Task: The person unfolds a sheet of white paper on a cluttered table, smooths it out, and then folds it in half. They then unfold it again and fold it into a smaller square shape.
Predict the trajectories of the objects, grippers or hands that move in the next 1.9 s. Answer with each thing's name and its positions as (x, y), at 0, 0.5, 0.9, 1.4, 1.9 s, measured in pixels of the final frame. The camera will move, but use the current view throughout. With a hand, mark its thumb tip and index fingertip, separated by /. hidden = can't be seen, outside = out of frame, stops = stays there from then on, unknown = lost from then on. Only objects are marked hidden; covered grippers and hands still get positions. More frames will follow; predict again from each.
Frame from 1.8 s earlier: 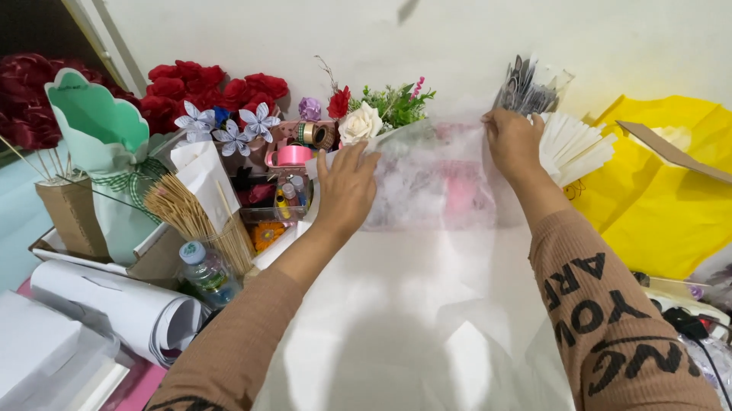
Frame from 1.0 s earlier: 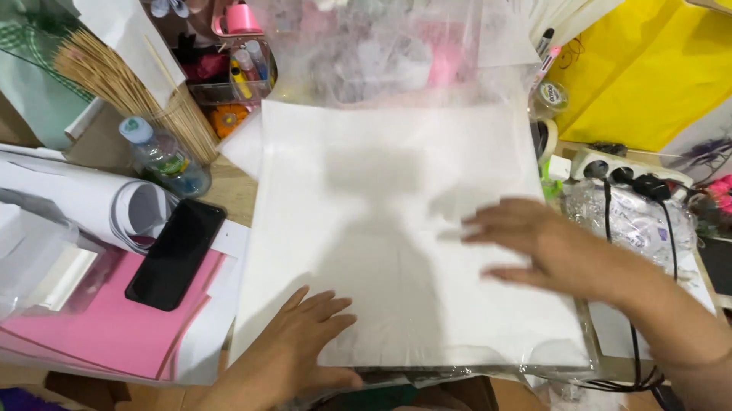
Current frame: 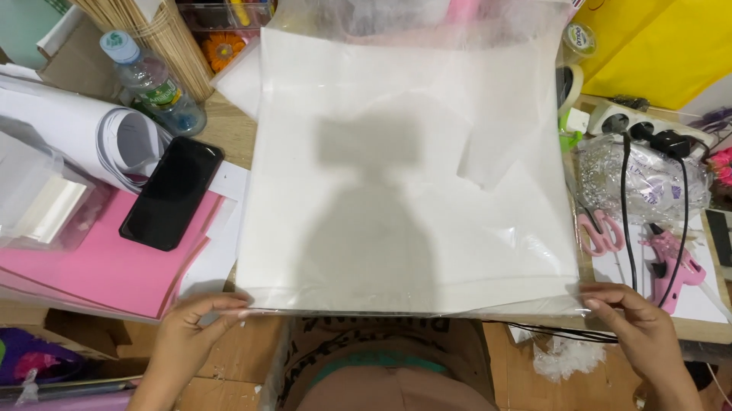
left hand: (243, 314)/(247, 307) (243, 302)/(248, 298) (239, 305)/(242, 297) (247, 302)/(231, 294) (402, 332)/(412, 286)
right hand: (593, 305)/(585, 303) (593, 319)/(585, 311) (596, 315)/(584, 309) (580, 301)/(581, 310) (579, 300)/(596, 288)

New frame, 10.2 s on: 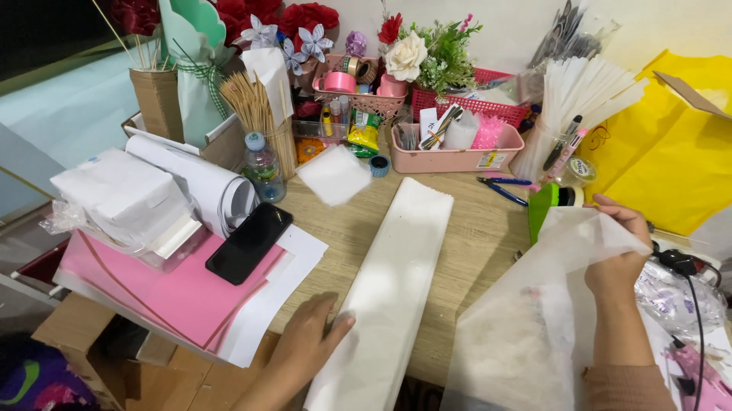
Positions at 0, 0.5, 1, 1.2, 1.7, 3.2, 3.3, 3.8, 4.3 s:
translucent white tissue sheet: (532, 320) (551, 319) (568, 320) (572, 305) (564, 291) (417, 289) (416, 290) (410, 298) (412, 290)
white paper pack in clear plastic: (387, 295) (393, 287) (416, 220) (419, 204) (411, 192) stops
left hand: (349, 318)/(335, 296) (380, 287)/(375, 264) (402, 212)/(418, 193) (407, 196)/(418, 182) (393, 173)/(409, 160) (359, 234)/(353, 198) (353, 236)/(347, 198) (321, 248)/(340, 218) (288, 392)/(296, 330)
right hand: (592, 219)/(603, 211) (627, 249)/(635, 241) (631, 253)/(638, 246) (625, 253)/(626, 244) (592, 238)/(592, 226) (500, 359)/(496, 323) (498, 353)/(497, 317) (518, 319)/(521, 291) (562, 375)/(556, 331)

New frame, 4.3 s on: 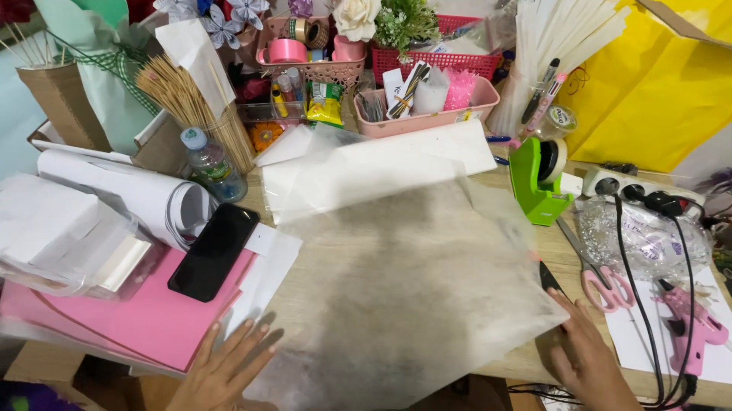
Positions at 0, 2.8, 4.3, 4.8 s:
translucent white tissue sheet: (395, 280) (174, 343) (422, 259) (429, 287)
right hand: (557, 343)/(548, 300) (235, 347)/(216, 330) (522, 328)/(540, 311) (550, 377)/(562, 359)

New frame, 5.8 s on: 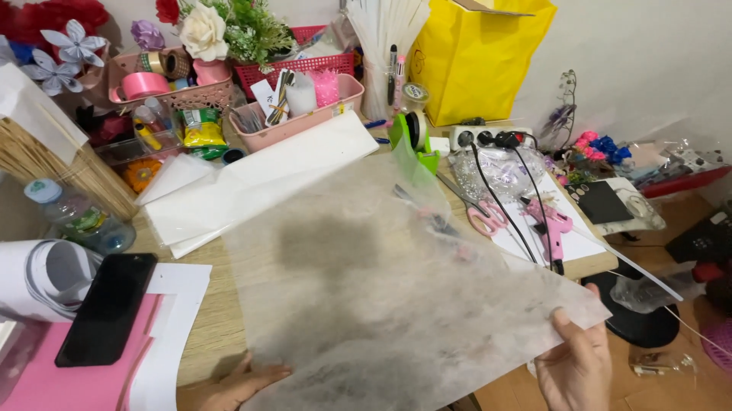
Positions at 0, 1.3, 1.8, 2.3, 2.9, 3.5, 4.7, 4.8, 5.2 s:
translucent white tissue sheet: (389, 291) (327, 258) (338, 261) (367, 278) (369, 269) (351, 218) (334, 232) stops
left hand: outside/(288, 367) (193, 311)/(200, 290) unknown
right hand: (561, 315)/(588, 286) (448, 262)/(471, 230) (451, 270)/(477, 230) (494, 255)/(505, 213) (478, 244)/(489, 210) (427, 143)/(413, 113) (375, 274)/(363, 241) (380, 282)/(369, 249) (379, 291)/(370, 252)

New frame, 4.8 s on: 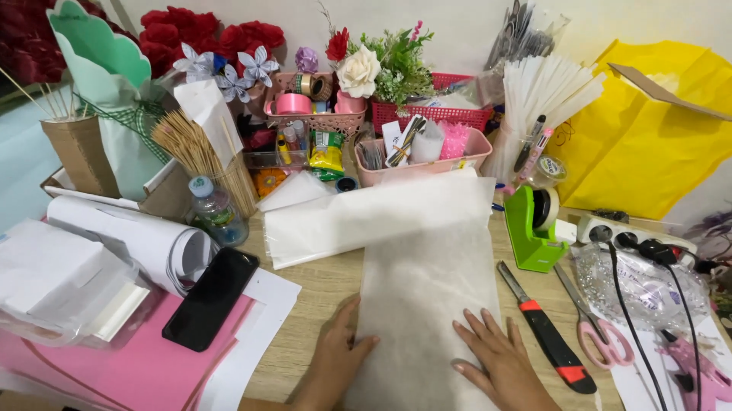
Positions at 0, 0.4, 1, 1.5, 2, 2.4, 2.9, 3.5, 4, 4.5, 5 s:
translucent white tissue sheet: (426, 303) (425, 298) (423, 316) (427, 306) (420, 319) (418, 308) (417, 309) (414, 306) (416, 312) stops
left hand: (373, 338)/(359, 298) (372, 363)/(354, 320) (371, 395)/(345, 333) (369, 398)/(344, 335) (363, 404)/(347, 343) (360, 403)/(338, 342) (352, 405)/(326, 352) outside/(325, 358) outside/(324, 364) stops
right hand: (456, 366)/(454, 325) (451, 374)/(454, 330) (431, 264)/(427, 239) (429, 236)/(440, 208) (427, 258)/(440, 219) (446, 368)/(436, 311) (456, 373)/(449, 325) outside/(456, 352) outside/(466, 358) outside/(467, 357) outside/(468, 357)

